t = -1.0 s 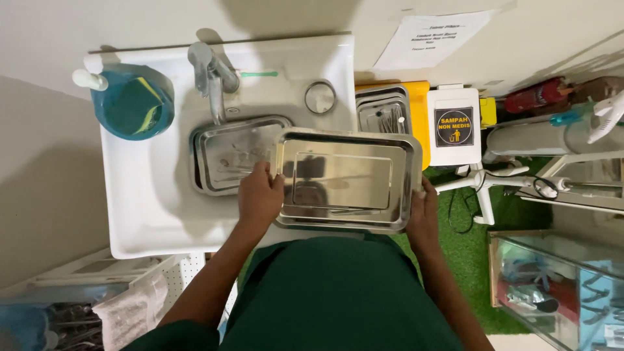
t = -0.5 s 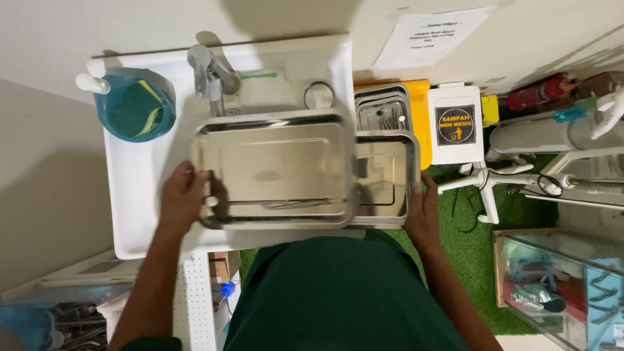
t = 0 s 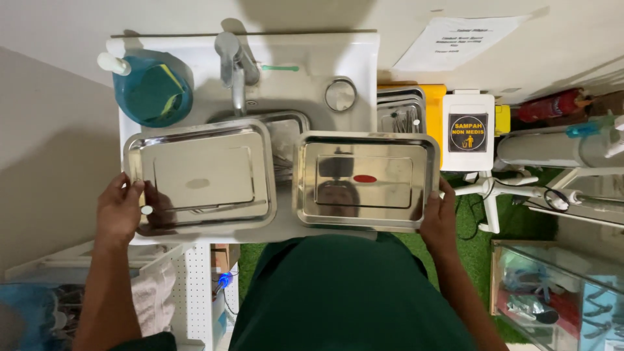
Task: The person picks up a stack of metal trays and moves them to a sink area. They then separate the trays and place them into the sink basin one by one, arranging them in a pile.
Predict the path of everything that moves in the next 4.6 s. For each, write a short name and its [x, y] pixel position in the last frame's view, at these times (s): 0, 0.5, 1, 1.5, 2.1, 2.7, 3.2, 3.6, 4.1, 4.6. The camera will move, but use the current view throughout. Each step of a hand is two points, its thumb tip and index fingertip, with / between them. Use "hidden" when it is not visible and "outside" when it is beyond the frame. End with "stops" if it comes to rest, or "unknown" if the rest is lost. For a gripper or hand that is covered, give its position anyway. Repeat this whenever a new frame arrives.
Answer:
single steel tray: [201, 177] [225, 172] [252, 154] [244, 149] [244, 149] [244, 149] hidden hidden hidden hidden
stack of steel trays with red oval sticker: [366, 181] [379, 190] [380, 191] [372, 192] [365, 187] [297, 180] [263, 146] [265, 144] [267, 141] [264, 138]
left hand: [140, 183]/[136, 177] [170, 175]/[169, 170] [208, 158]/[201, 162] [310, 182]/[303, 168] [311, 155]/[289, 126] [232, 173]/[223, 165] [211, 151]/[198, 138] [214, 149]/[209, 143] [218, 145]/[206, 135] [218, 153]/[194, 141]
right hand: [434, 193]/[437, 180] [432, 205]/[430, 207] [432, 208]/[430, 205] [426, 207]/[429, 196] [446, 212]/[464, 195] [361, 167]/[371, 162] [312, 137]/[322, 141] [314, 137]/[323, 140] [312, 138]/[322, 139] [328, 155]/[334, 133]

